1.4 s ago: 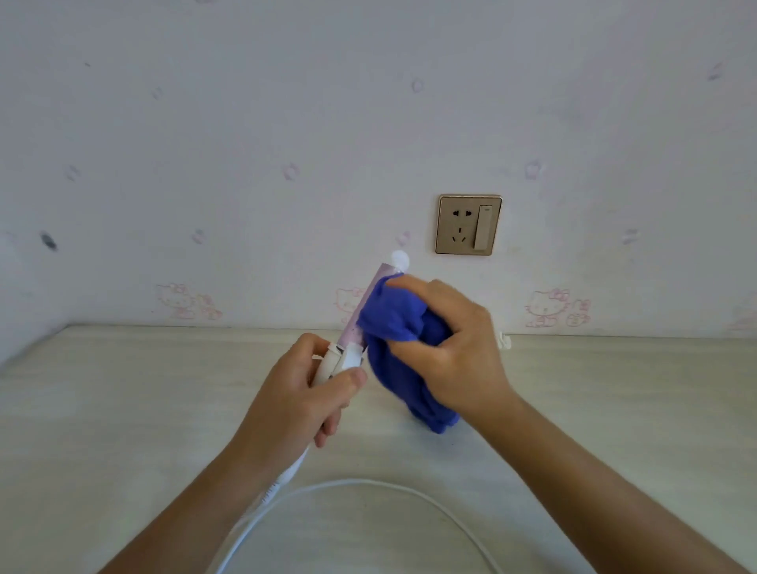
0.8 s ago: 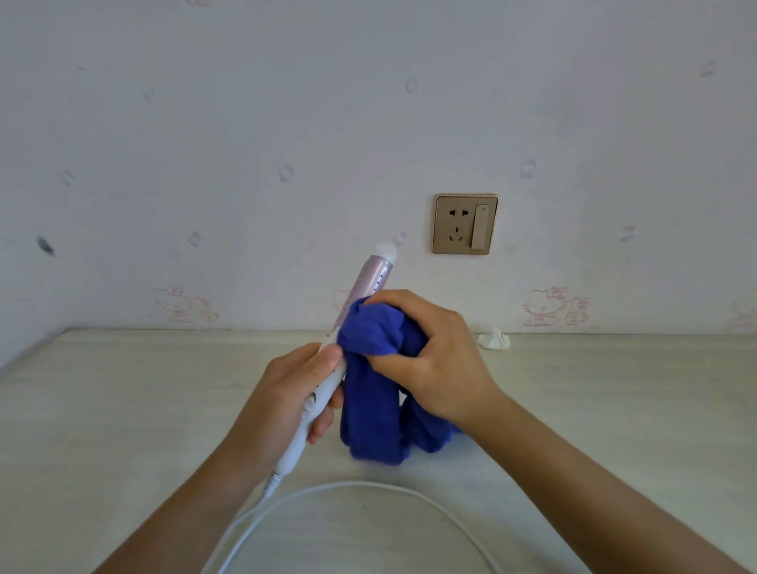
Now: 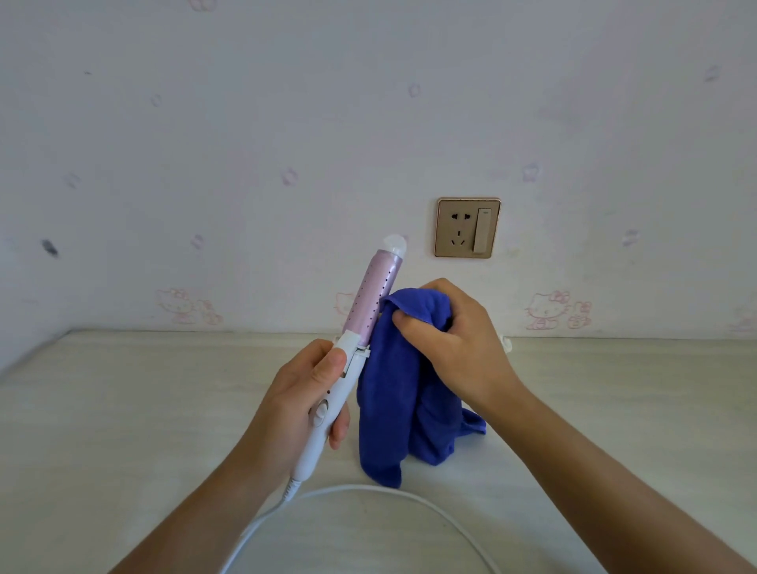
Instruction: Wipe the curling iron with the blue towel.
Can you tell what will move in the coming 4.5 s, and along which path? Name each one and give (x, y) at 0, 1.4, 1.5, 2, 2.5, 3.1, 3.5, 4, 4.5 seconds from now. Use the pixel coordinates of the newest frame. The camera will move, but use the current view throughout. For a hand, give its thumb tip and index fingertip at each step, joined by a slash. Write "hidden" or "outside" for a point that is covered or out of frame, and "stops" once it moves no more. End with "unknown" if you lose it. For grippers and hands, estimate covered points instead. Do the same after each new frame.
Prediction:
white and pink curling iron: (348, 353) (342, 351) (344, 351) (347, 359) (359, 365) (351, 360) (356, 363) (353, 359) (345, 347)
blue towel: (408, 385) (412, 377) (405, 374) (411, 374) (438, 347) (424, 361) (421, 366) (424, 358) (407, 391)
left hand: (340, 354)/(347, 379) (344, 358)/(349, 363) (347, 357)/(352, 362) (348, 363)/(355, 374) (362, 372)/(364, 381) (354, 365)/(356, 374) (362, 372)/(359, 379) (356, 354)/(362, 377) (349, 355)/(354, 376)
right hand: (405, 312)/(405, 307) (399, 332)/(389, 298) (402, 325)/(392, 296) (405, 328)/(394, 306) (449, 269)/(451, 234) (411, 308)/(415, 256) (404, 311)/(418, 294) (416, 302)/(433, 275) (385, 332)/(395, 305)

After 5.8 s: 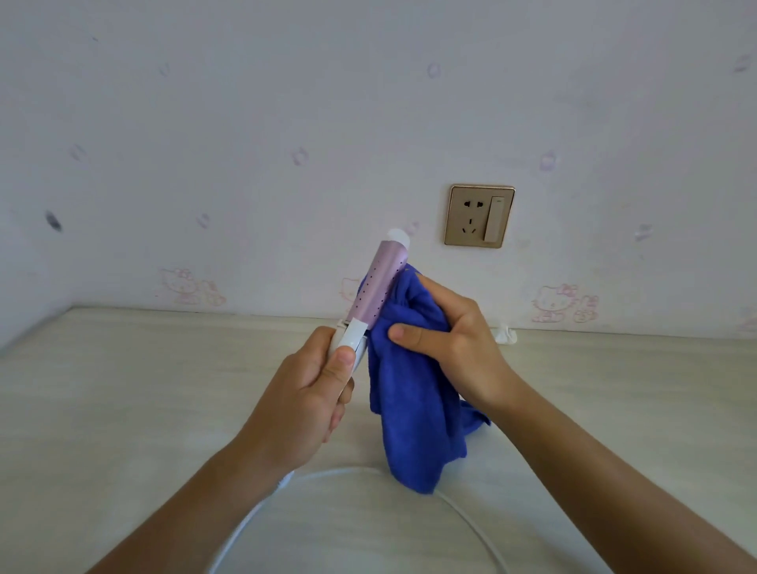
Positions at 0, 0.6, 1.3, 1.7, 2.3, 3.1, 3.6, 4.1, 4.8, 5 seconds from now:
white and pink curling iron: (349, 340) (347, 338) (368, 351) (347, 349) (354, 341) (362, 338) (341, 320) (322, 320) (339, 327) (350, 336)
blue towel: (414, 381) (408, 381) (442, 340) (416, 375) (412, 380) (424, 353) (458, 327) (441, 339) (449, 337) (454, 333)
left hand: (348, 346)/(354, 365) (352, 341)/(352, 367) (361, 370)/(375, 372) (341, 372)/(355, 372) (344, 362)/(359, 368) (352, 360)/(371, 360) (323, 336)/(360, 330) (310, 330)/(360, 329) (313, 316)/(371, 340) (329, 331)/(377, 346)
right hand: (396, 325)/(385, 290) (393, 325)/(384, 285) (433, 285)/(440, 240) (392, 322)/(390, 284) (394, 315)/(394, 276) (412, 297)/(413, 260) (461, 264)/(472, 234) (434, 283)/(445, 252) (442, 279)/(454, 245) (451, 273)/(459, 239)

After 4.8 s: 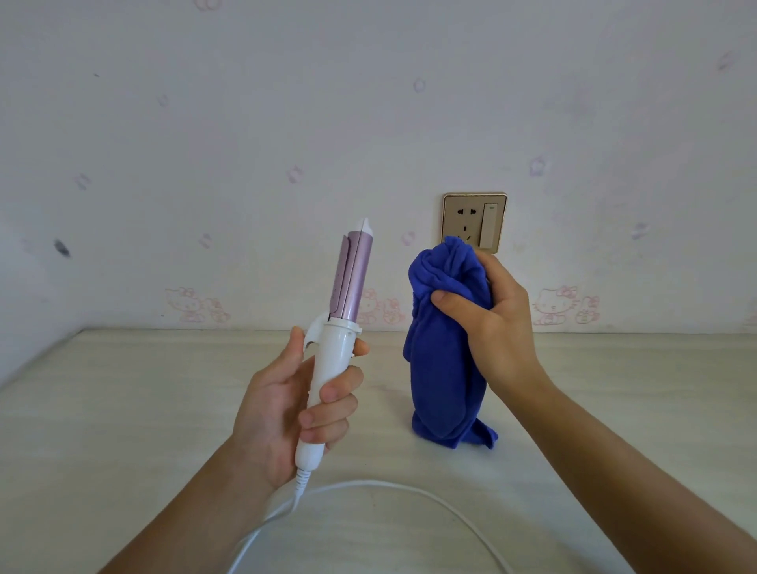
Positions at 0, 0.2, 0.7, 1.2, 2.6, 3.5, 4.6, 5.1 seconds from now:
white and pink curling iron: (337, 340) (348, 348) (366, 360) (361, 365) (353, 352) (354, 352) (364, 346) (364, 348)
blue towel: (446, 346) (450, 341) (466, 335) (439, 370) (425, 397) (421, 393) (430, 375) (433, 366)
left hand: (311, 330)/(369, 351) (327, 344)/(375, 357) (357, 364)/(377, 369) (358, 373)/(373, 378) (354, 353)/(363, 364) (351, 355)/(359, 369) (356, 357)/(377, 365) (357, 357)/(375, 363)
right hand: (437, 288)/(446, 254) (445, 282)/(450, 249) (448, 280)/(445, 251) (417, 324)/(412, 305) (398, 350)/(387, 327) (396, 346)/(386, 326) (411, 324)/(407, 310) (416, 319)/(413, 299)

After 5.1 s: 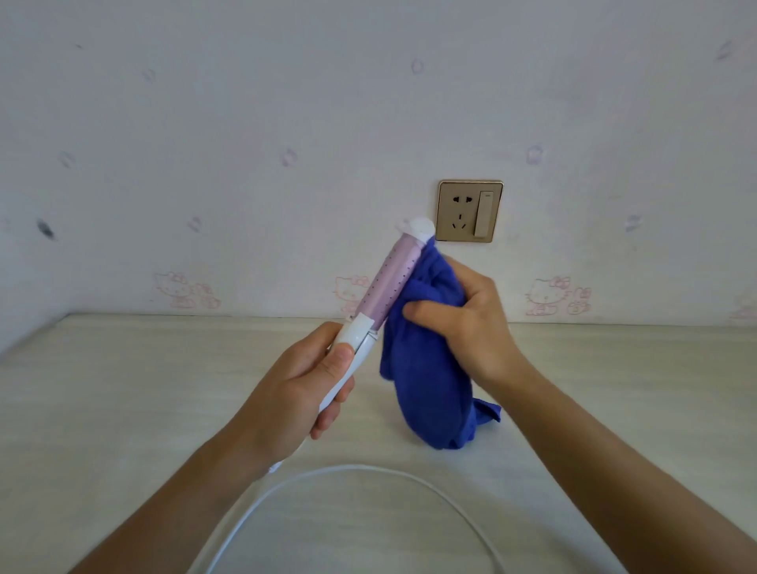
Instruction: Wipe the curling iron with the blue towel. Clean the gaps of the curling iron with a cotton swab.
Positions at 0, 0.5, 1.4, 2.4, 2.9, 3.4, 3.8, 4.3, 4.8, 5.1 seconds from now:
white and pink curling iron: (356, 334) (353, 333) (364, 346) (334, 375) (331, 392) stops
blue towel: (426, 353) (426, 348) (450, 329) (513, 346) (483, 386) (514, 389) stops
white cotton swab: hidden hidden hidden (695, 554) (695, 554) (695, 554) (695, 554) (625, 515) (549, 473) (469, 442)
left hand: (349, 343)/(367, 350) (344, 343)/(360, 356) (354, 352)/(370, 365) (335, 390)/(335, 380) (339, 418)/(335, 380) (457, 452)/(452, 434) outside/(684, 516) (706, 553)/(691, 552) (536, 487)/(544, 493) (467, 457)/(462, 475)
right hand: (409, 306)/(407, 285) (416, 294)/(414, 276) (443, 279)/(441, 258) (498, 306)/(509, 260) (472, 378)/(484, 379) (620, 428)/(608, 429) outside/(756, 540) outside (590, 495)/(596, 521) (491, 461)/(513, 486)

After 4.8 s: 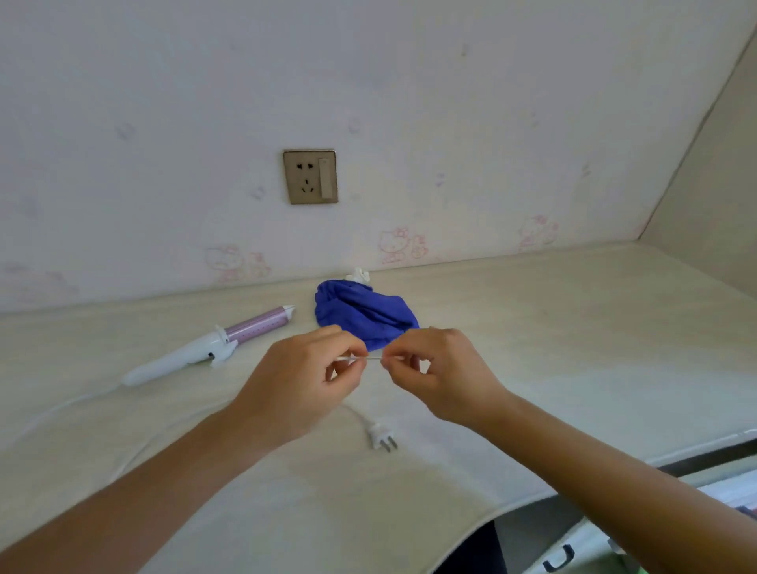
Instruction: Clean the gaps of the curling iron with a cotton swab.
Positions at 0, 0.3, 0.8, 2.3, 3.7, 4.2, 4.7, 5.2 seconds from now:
white and pink curling iron: (209, 346) (209, 346) (209, 346) (217, 335) (219, 341) stops
white cotton swab: (377, 359) (323, 354) (321, 349) (297, 343) (256, 341) (262, 345) (273, 335) (252, 369)
left hand: (356, 360)/(360, 362) (313, 357)/(309, 370) (309, 347)/(301, 360) (214, 322)/(234, 341) (215, 319)/(243, 341) (219, 319)/(255, 346) (217, 319)/(253, 347) (213, 317)/(247, 337)
right hand: (393, 359)/(396, 373) (331, 356)/(347, 369) (327, 348)/(351, 360) (302, 347)/(286, 347) (253, 344)/(248, 349) (254, 344)/(246, 350) (257, 335)/(254, 341) (239, 366)/(230, 375)

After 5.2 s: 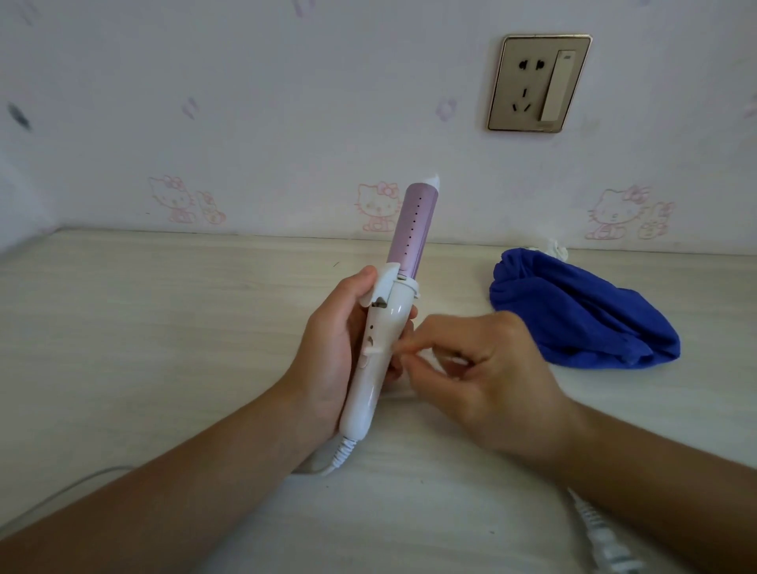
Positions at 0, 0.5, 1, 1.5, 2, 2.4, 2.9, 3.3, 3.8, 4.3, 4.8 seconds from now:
white cotton swab: (412, 354) (408, 342) (394, 402) (399, 381) (433, 297) (440, 297) (418, 338) (424, 321) (408, 373) (409, 372) (439, 314)
left hand: (379, 270)/(420, 309) (365, 269)/(412, 301) (361, 270)/(417, 299) (359, 271)/(413, 300) (368, 264)/(420, 325) (377, 276)/(427, 316) (372, 276)/(424, 315) (371, 277)/(427, 308) (369, 277)/(423, 304) (360, 281)/(394, 284) (399, 293)/(405, 306)
right hand: (406, 350)/(395, 361) (407, 338)/(393, 349) (385, 398)/(367, 408) (400, 377)/(387, 386) (431, 290)/(426, 304) (436, 288)/(433, 305) (412, 335)/(408, 352) (416, 318)/(413, 332) (400, 372)/(389, 383) (402, 367)/(391, 374) (427, 310)/(420, 319)

